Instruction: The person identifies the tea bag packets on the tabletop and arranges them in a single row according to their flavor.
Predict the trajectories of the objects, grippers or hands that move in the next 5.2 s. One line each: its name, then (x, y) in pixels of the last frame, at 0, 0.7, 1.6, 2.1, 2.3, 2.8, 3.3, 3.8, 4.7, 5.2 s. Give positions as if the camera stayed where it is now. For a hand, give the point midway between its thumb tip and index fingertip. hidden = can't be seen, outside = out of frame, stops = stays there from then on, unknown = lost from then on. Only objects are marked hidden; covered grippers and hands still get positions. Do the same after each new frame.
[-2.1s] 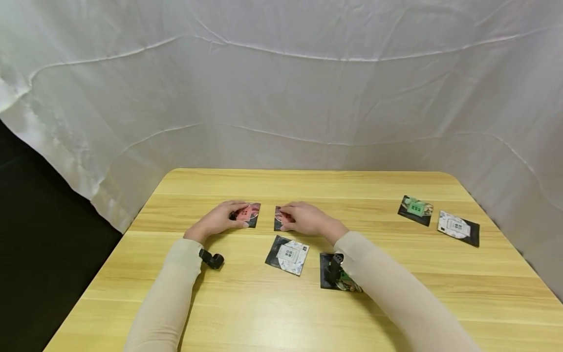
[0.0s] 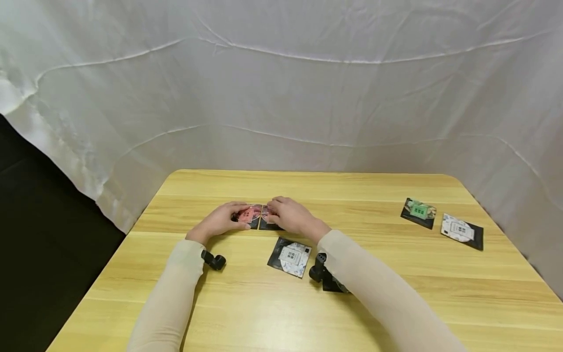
white and black tea packet: (289, 257) (289, 257) (289, 257) (289, 257) (288, 257) (288, 255) (293, 255) (293, 250) (298, 246) (305, 240)
right hand: (269, 211) (282, 215) (291, 240) (288, 252) (287, 254) (289, 258) (296, 257) (298, 249) (294, 247) (301, 242)

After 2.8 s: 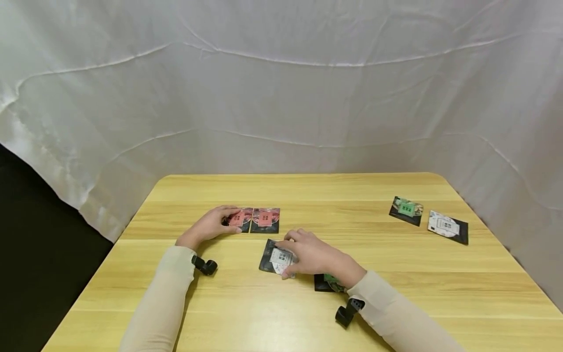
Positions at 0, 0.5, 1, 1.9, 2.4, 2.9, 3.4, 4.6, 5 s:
white and black tea packet: (280, 257) (285, 257) (284, 252) (289, 247) (296, 241) (299, 236) (298, 229) (295, 222) (294, 221)
right hand: (280, 260) (287, 259) (289, 250) (285, 249) (292, 243) (292, 237) (291, 231) (285, 223) (285, 222)

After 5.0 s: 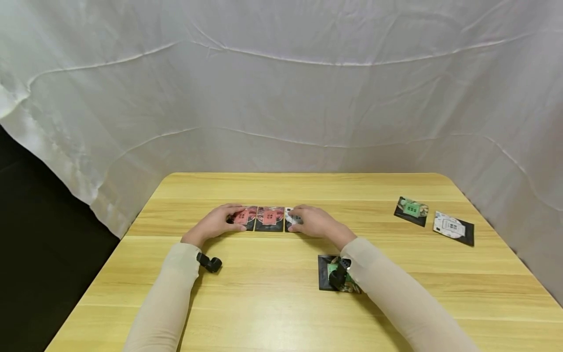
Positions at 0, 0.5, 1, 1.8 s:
right hand: (290, 220) (289, 219) (296, 217) (321, 217)

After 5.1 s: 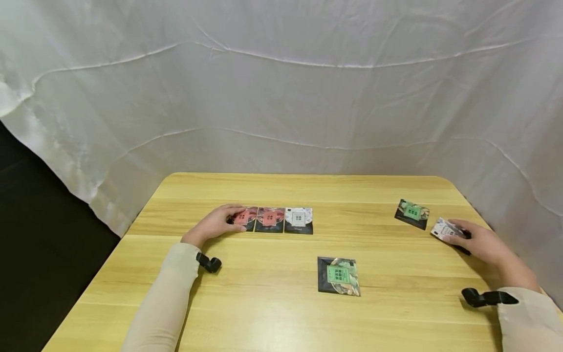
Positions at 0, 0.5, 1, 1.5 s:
right hand: (447, 227) (445, 234) (433, 238) (433, 240)

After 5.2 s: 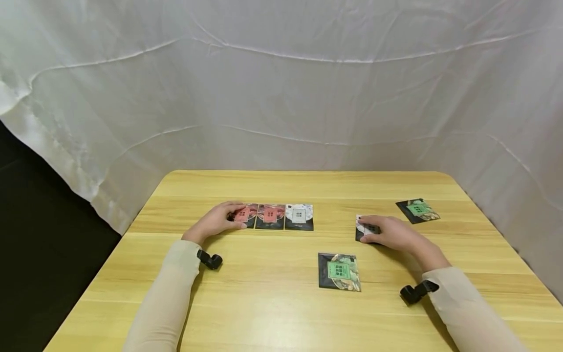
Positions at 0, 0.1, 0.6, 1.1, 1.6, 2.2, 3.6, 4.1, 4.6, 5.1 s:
white and black tea packet: (373, 230) (369, 228) (356, 225) (346, 222) (336, 221) (330, 218) stops
right hand: (360, 228) (357, 227) (344, 225) (334, 223) (326, 221) (319, 220) (329, 228) (332, 242) (334, 258) (332, 268)

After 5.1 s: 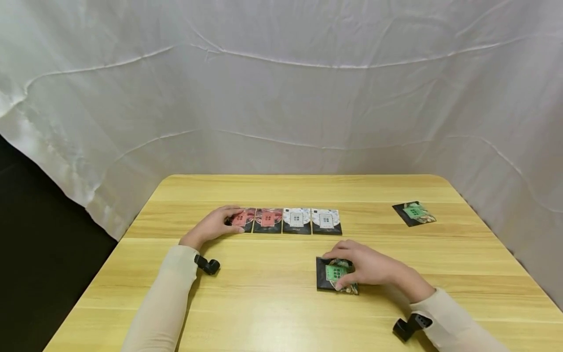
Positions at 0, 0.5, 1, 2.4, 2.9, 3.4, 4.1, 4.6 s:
green and black tea packet: (337, 275) (338, 275) (341, 271) (347, 266) (358, 259) (363, 250) (367, 243) (368, 237)
right hand: (329, 272) (330, 272) (338, 269) (341, 265) (347, 258) (353, 251) (355, 242) (357, 235)

